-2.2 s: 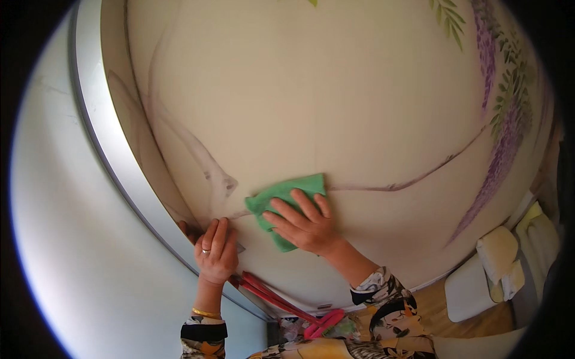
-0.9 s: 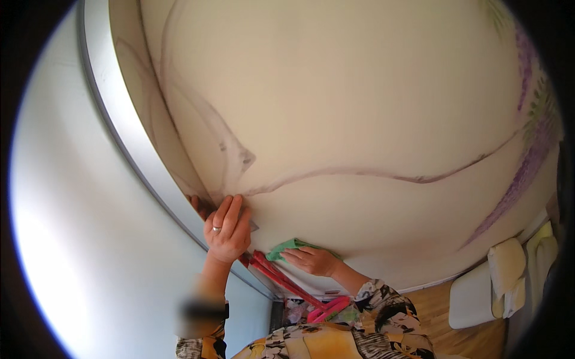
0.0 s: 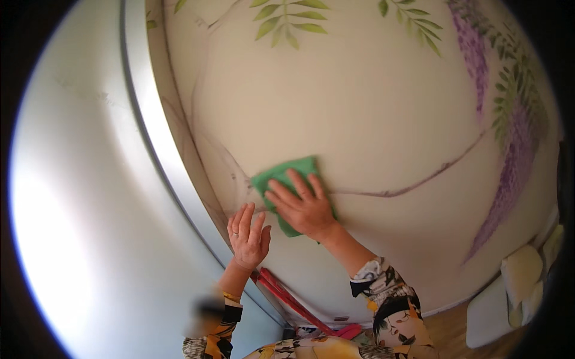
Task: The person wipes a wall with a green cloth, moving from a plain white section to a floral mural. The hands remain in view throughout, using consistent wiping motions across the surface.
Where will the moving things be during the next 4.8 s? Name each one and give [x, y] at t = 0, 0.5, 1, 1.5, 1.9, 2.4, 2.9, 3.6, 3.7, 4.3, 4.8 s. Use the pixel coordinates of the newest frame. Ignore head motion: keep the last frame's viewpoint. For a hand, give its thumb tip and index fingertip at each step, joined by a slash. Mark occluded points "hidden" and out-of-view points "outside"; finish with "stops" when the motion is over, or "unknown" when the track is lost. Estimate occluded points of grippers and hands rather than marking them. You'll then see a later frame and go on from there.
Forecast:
green cloth: [291, 191] [367, 192] [354, 221] [409, 217] [339, 240] [384, 221] [312, 253] [336, 195] [331, 195] [399, 230] [347, 244]
left hand: [265, 227]/[263, 213] [302, 204]/[300, 187] [305, 207]/[301, 189] [302, 207]/[298, 189] [299, 208]/[297, 191] [286, 223]/[290, 211] [285, 223]/[291, 214] [283, 224]/[289, 214] stops
right hand: [282, 204]/[275, 190] [354, 196]/[358, 182] [333, 226]/[334, 215] [407, 213]/[418, 202] [323, 244]/[323, 238] [374, 222]/[382, 210] [299, 260]/[295, 254] [314, 201]/[320, 186] [307, 203]/[310, 187] [398, 227]/[413, 217] [336, 251]/[333, 246]

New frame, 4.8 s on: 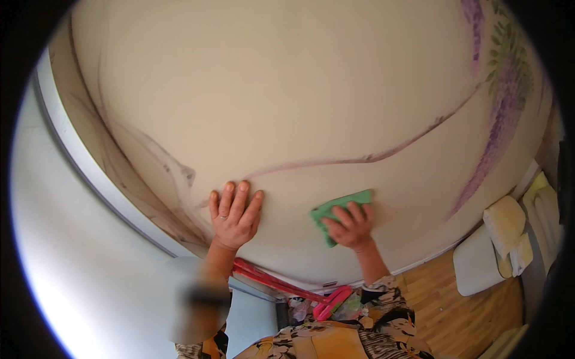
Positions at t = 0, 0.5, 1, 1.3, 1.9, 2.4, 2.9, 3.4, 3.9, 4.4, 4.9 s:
green cloth: [341, 213] [338, 211] [299, 251] [334, 216] [316, 253] [330, 205] [352, 164] [431, 160] [389, 181] [394, 193] [400, 195]
left hand: [253, 204]/[257, 191] [259, 205]/[268, 193] [254, 203]/[259, 191] [257, 210]/[263, 197] [250, 202]/[255, 189] [229, 211]/[230, 200] [310, 163]/[311, 142] [317, 164]/[317, 143] [317, 170]/[318, 151] [317, 185]/[319, 169] [308, 192]/[312, 176]
right hand: [329, 223]/[325, 218] [323, 221]/[326, 208] [292, 260]/[281, 255] [333, 222]/[321, 220] [307, 263]/[296, 260] [332, 213]/[322, 211] [334, 173]/[330, 158] [433, 152]/[441, 139] [380, 185]/[378, 173] [390, 193]/[398, 180] [391, 196]/[395, 186]

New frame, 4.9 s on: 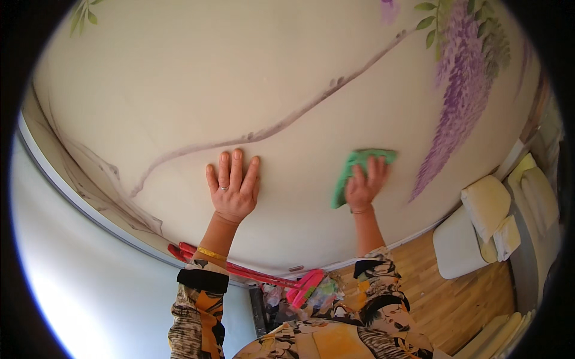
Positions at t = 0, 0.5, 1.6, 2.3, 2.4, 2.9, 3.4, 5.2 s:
green cloth: [361, 172] [338, 202] [334, 228] [319, 149] [335, 132] [389, 137] [392, 103] [384, 206]
left hand: [252, 174]/[254, 157] [254, 175]/[257, 161] [256, 176]/[258, 159] [261, 174]/[262, 159] [256, 172]/[258, 156] [253, 173]/[254, 158] [308, 160]/[322, 144] [350, 141]/[359, 125]
right hand: [351, 175]/[354, 163] [334, 201]/[352, 189] [341, 220]/[355, 219] [294, 162]/[291, 148] [308, 147]/[303, 132] [373, 134]/[386, 118] [366, 106]/[369, 85] [398, 200]/[400, 200]

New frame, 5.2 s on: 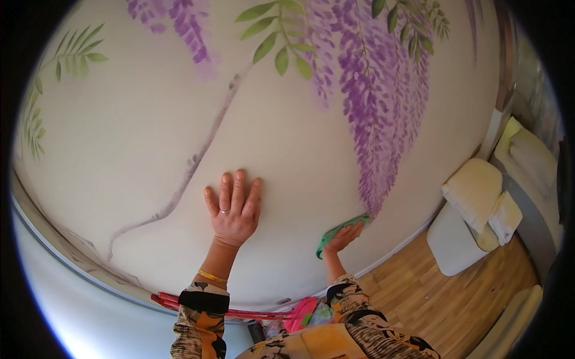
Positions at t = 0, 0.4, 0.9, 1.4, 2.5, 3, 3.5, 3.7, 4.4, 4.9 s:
green cloth: [341, 232] [324, 215] [348, 135] [374, 176] [379, 167] [406, 149] [369, 224] [380, 202] [416, 136] [397, 196]
left hand: [252, 196]/[254, 180] [256, 198]/[259, 182] [250, 199]/[253, 183] [336, 175]/[345, 158] [366, 161]/[360, 145] [365, 156]/[367, 143] [364, 156]/[366, 144] [363, 156]/[366, 144] stops
right hand: [353, 224]/[360, 221] [319, 215]/[338, 202] [323, 143]/[326, 120] [360, 187]/[357, 179] [364, 177]/[361, 168] [398, 153]/[403, 139] [384, 211]/[389, 210] [385, 196]/[393, 192] [410, 131]/[414, 118] [402, 192]/[408, 186]

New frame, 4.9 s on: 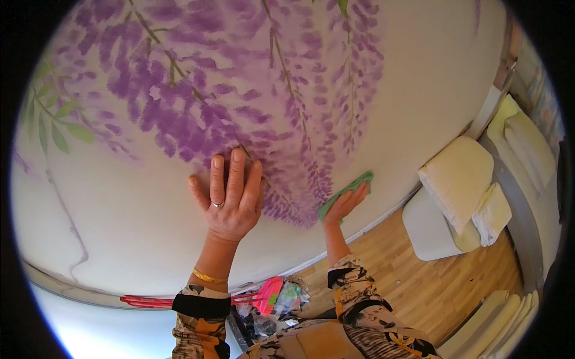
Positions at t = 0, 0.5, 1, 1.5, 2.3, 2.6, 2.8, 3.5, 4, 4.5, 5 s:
green cloth: [345, 194] [328, 205] [352, 118] [290, 159] [292, 210] [287, 166] [254, 150] [256, 176] [358, 129] [279, 209] [325, 191]
left hand: [257, 177]/[255, 163] [259, 180]/[262, 164] [262, 184]/[266, 170] [194, 210]/[195, 195] [193, 208]/[194, 191] [191, 209]/[193, 192] [193, 211]/[194, 194] [194, 212]/[195, 198] [193, 213]/[194, 202] [192, 213]/[192, 205] [190, 217]/[189, 205]
right hand: [351, 190]/[363, 181] [339, 198]/[351, 191] [338, 113]/[353, 89] [278, 170]/[265, 161] [290, 221]/[281, 223] [276, 179]/[262, 175] [244, 170]/[229, 158] [251, 191]/[237, 188] [354, 128]/[367, 107] [269, 219]/[272, 203] [315, 196]/[326, 178]

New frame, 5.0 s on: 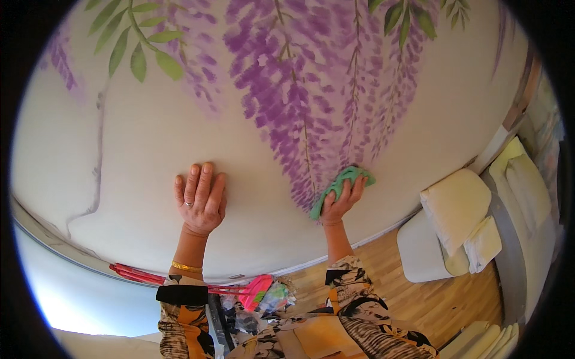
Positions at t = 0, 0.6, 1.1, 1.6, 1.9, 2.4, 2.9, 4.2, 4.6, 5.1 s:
green cloth: [341, 188] [308, 237] [322, 209] [278, 204] [336, 152] [374, 168] [368, 173] [335, 217] [375, 167] [401, 135]
left hand: [218, 186]/[220, 173] [221, 188]/[220, 173] [222, 186]/[228, 174] [224, 184]/[227, 175] [217, 185]/[223, 173] [296, 170]/[311, 160] [346, 150]/[360, 134] [344, 151]/[357, 138] [346, 152]/[357, 138] [348, 154]/[360, 143]
right hand: [332, 192]/[344, 178] [326, 227]/[329, 227] [318, 206]/[339, 200] [271, 216]/[260, 210] [319, 164]/[318, 148] [364, 167]/[382, 158] [359, 172]/[368, 159] [344, 210]/[352, 209] [363, 162]/[379, 151] [388, 126]/[400, 113]

